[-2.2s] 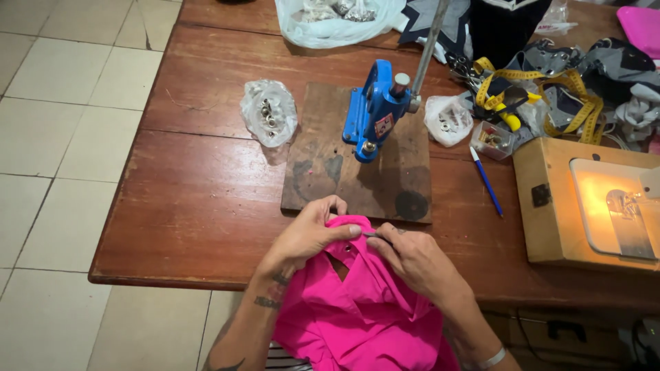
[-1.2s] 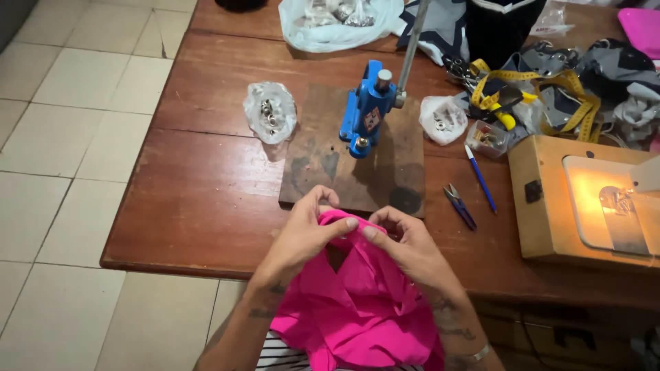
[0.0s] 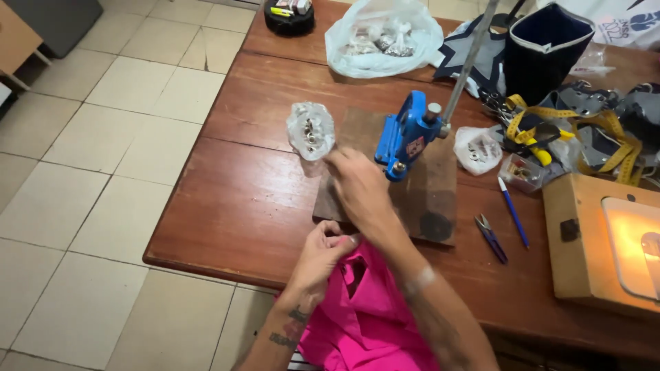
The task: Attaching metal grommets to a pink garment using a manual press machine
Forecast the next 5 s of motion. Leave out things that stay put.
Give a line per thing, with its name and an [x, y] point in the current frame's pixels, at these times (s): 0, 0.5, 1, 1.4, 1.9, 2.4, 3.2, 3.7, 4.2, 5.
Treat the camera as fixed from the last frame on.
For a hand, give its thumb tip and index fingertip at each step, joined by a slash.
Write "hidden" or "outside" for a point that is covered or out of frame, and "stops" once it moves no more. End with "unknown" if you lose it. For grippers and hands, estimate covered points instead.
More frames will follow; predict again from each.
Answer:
pink garment: [361, 314] [358, 308] [368, 308] [366, 307] [371, 311] [380, 300] [387, 260] [383, 260] [383, 259] [374, 258]
left hand: [356, 238]/[342, 231] [354, 239]/[338, 233] [354, 240]/[339, 233] [354, 240]/[340, 232] [356, 241]/[342, 233] [391, 222]/[373, 209] [392, 161]/[389, 167] [391, 152]/[384, 157] [391, 155]/[387, 147] [397, 167]/[398, 154]
right hand: [330, 169]/[326, 160] [317, 138]/[314, 130] [406, 186]/[410, 180] [401, 169]/[404, 169] [411, 183]/[421, 179] [408, 230]/[409, 232] [412, 158]/[420, 154] [403, 149]/[407, 145] stops

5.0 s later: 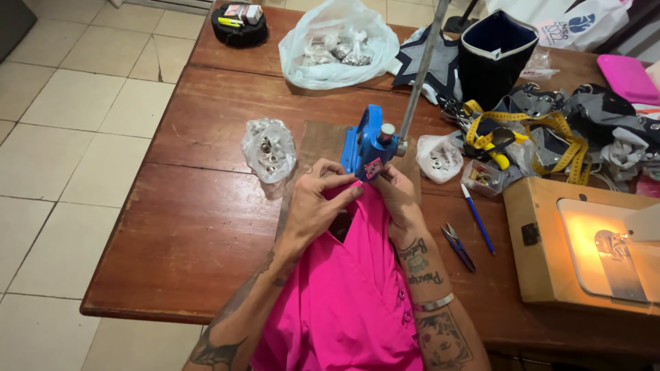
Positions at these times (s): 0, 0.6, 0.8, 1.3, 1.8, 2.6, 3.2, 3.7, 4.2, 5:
left hand: [360, 189]/[360, 176] [360, 189]/[360, 177] [360, 190]/[359, 178] [361, 190]/[359, 179] [361, 191]/[360, 179] [364, 190]/[361, 178] [360, 191]/[360, 180] [358, 191]/[359, 180] [359, 192]/[360, 180] [334, 163]/[337, 147]
right hand: [360, 172]/[366, 168] [360, 170]/[367, 165] [362, 169]/[366, 165] [432, 159]/[432, 155] [432, 163]/[432, 155] [447, 164]/[447, 153] [364, 190]/[370, 184] [361, 188]/[367, 182] [356, 190]/[371, 170] [361, 187]/[381, 152]

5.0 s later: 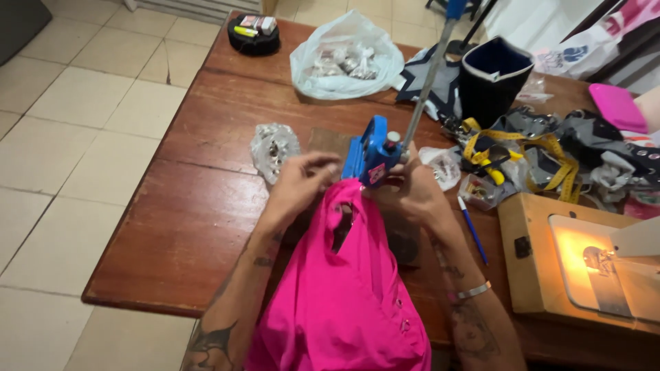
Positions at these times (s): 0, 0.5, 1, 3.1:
pink garment: [340, 289] [346, 299] [349, 318] [351, 314]
metal lever of the blue grommet press: [433, 72] [443, 69] [433, 217] [436, 80]
left hand: [340, 164]/[343, 150] outside/[485, 11] [482, 251]/[479, 262] [461, 0]/[473, 3]
right hand: [365, 188]/[385, 156] [370, 192]/[390, 158] [378, 176]/[389, 149] [371, 203]/[393, 166]

